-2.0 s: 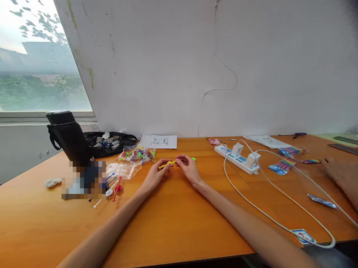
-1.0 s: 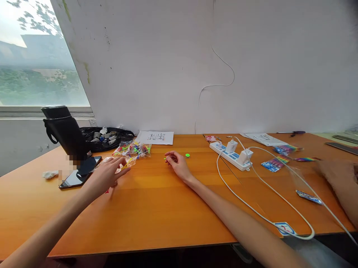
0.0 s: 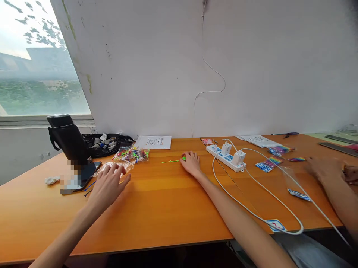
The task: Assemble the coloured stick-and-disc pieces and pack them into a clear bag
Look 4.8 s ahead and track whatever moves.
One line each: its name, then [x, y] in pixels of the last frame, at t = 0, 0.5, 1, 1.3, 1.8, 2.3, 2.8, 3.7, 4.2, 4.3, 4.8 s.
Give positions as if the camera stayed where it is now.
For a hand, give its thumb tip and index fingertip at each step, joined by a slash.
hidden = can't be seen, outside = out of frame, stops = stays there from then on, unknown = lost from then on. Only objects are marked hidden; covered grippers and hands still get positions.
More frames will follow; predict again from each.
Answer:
yellow stick-and-disc piece: [122, 178] [119, 185] stops
green disc: [184, 158] [175, 156] [156, 163] [156, 162] [159, 164] [157, 164] [157, 163] [159, 162] stops
green stick: [171, 162] [165, 160] [161, 160] [163, 164] [164, 154] [156, 157] [158, 154] [151, 158] stops
left hand: [129, 176]/[125, 176] [161, 165]/[162, 163] [160, 163]/[161, 162] [161, 163]/[161, 162] [162, 164]/[164, 163] [161, 165]/[162, 162] [160, 164]/[162, 162] [161, 164]/[165, 160] stops
right hand: [182, 158]/[182, 157] [175, 157]/[174, 154] [169, 164]/[167, 159] [171, 163]/[170, 164] [171, 156]/[172, 159] [165, 159]/[165, 161] [165, 160]/[166, 158] [161, 163]/[162, 165] [161, 163]/[165, 163] [161, 164]/[164, 162] [161, 166]/[157, 163]

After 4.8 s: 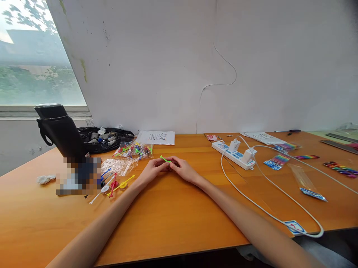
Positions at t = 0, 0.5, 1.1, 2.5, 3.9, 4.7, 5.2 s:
green disc: [168, 162] [169, 163] [169, 161] [169, 157] [166, 156] [89, 192] [90, 191]
green stick: [165, 159] [165, 160] [165, 159] [171, 156] [168, 157] [88, 197] [88, 196]
left hand: [170, 164]/[174, 159] [171, 164]/[174, 160] [171, 163]/[174, 159] [167, 159]/[164, 159] [168, 161]/[167, 161] [83, 204]/[85, 202] [86, 200]/[87, 198]
right hand: [169, 164]/[164, 160] [169, 164]/[165, 163] [169, 163]/[165, 162] [167, 165]/[169, 160] [165, 170]/[166, 174] stops

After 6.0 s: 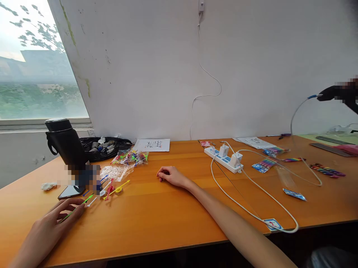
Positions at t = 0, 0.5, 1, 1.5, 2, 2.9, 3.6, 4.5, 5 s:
green disc: [89, 198] [86, 199] [76, 212] stops
green stick: [88, 199] [84, 201] [72, 210] stops
clear plastic bag: [116, 173] [116, 173] [116, 173] [126, 169] [123, 170] [161, 159] [166, 161] [164, 160] [162, 155]
left hand: [82, 205]/[82, 204] [82, 204]/[81, 204] [96, 178]/[96, 176] [127, 172]/[122, 171] [122, 174]/[120, 175] [163, 166]/[162, 166] [164, 173]/[164, 153] [157, 168]/[155, 152] [159, 161]/[152, 146]
right hand: [158, 174]/[158, 177] [158, 174]/[157, 178] [158, 174]/[158, 177] [159, 174]/[158, 177] [158, 174]/[158, 177] [168, 157]/[168, 155] [172, 157]/[172, 156] [177, 151]/[174, 153] [160, 173]/[160, 176]

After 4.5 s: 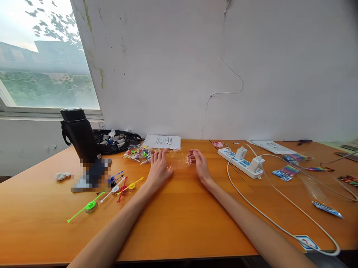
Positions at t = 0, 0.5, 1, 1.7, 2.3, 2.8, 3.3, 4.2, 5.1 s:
yellow stick-and-disc piece: [132, 186] [132, 186] [132, 186] [157, 159] [181, 134] [169, 156] [168, 162] hidden hidden
clear plastic bag: [179, 160] [179, 154] [187, 154] [179, 149] [170, 152] [173, 156] [175, 156] [180, 151] [176, 159]
red stick-and-disc piece: [123, 189] [123, 189] [123, 189] [123, 189] [123, 189] [123, 189] [123, 189] [123, 189] [135, 174]
left hand: [171, 167]/[170, 150] [176, 161]/[170, 144] [181, 163]/[175, 144] [177, 160]/[166, 142] [173, 160]/[164, 149] [174, 160]/[166, 150] [175, 169]/[167, 153] [181, 168]/[170, 151] unknown
right hand: [194, 152]/[190, 153] [175, 173]/[175, 176] [170, 159]/[162, 149] unknown

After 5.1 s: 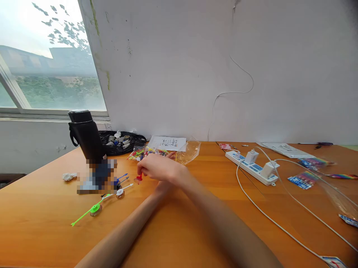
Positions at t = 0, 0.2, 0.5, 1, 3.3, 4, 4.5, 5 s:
clear plastic bag: [182, 162] [181, 164] [181, 155] [178, 154] [192, 149] [179, 154] [177, 157] [183, 155]
red stick-and-disc piece: [139, 178] [152, 155] [189, 135] [195, 135] hidden hidden hidden hidden
white stick-and-disc piece: [120, 193] [120, 193] [120, 193] [120, 193] [146, 152] [193, 138] hidden hidden
right hand: [148, 170]/[142, 176] [159, 152]/[153, 156] [196, 128]/[192, 130] [202, 126]/[199, 129] [151, 153]/[149, 158] [199, 124]/[200, 135] [183, 139]/[186, 147] [130, 183]/[133, 185]

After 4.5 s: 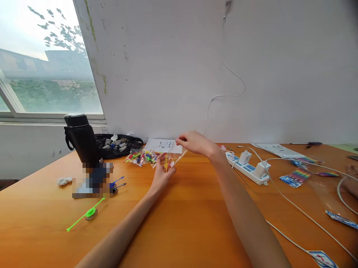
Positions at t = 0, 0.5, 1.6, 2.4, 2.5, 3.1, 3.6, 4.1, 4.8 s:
green disc: [91, 214] [91, 214] [91, 214] [91, 214] [91, 214] [91, 214] [91, 214] [91, 214] [125, 165]
green stick: [87, 214] [87, 214] [87, 214] [87, 214] [87, 214] [87, 214] [87, 214] [87, 214] [124, 165]
clear plastic bag: [173, 159] [178, 156] [175, 165] [172, 156] [173, 156] [173, 157] [177, 157] [180, 157] [185, 155]
black stick-and-disc piece: [115, 190] [115, 190] [143, 147] [187, 136] [185, 137] [174, 159] [174, 160] stops
right hand: [178, 141]/[181, 148] [126, 185]/[129, 186] [147, 143]/[149, 151] [194, 121]/[193, 132] [191, 124]/[191, 134] [171, 134]/[170, 138] [117, 202]/[113, 199] [112, 212]/[106, 210] [136, 161]/[129, 164]

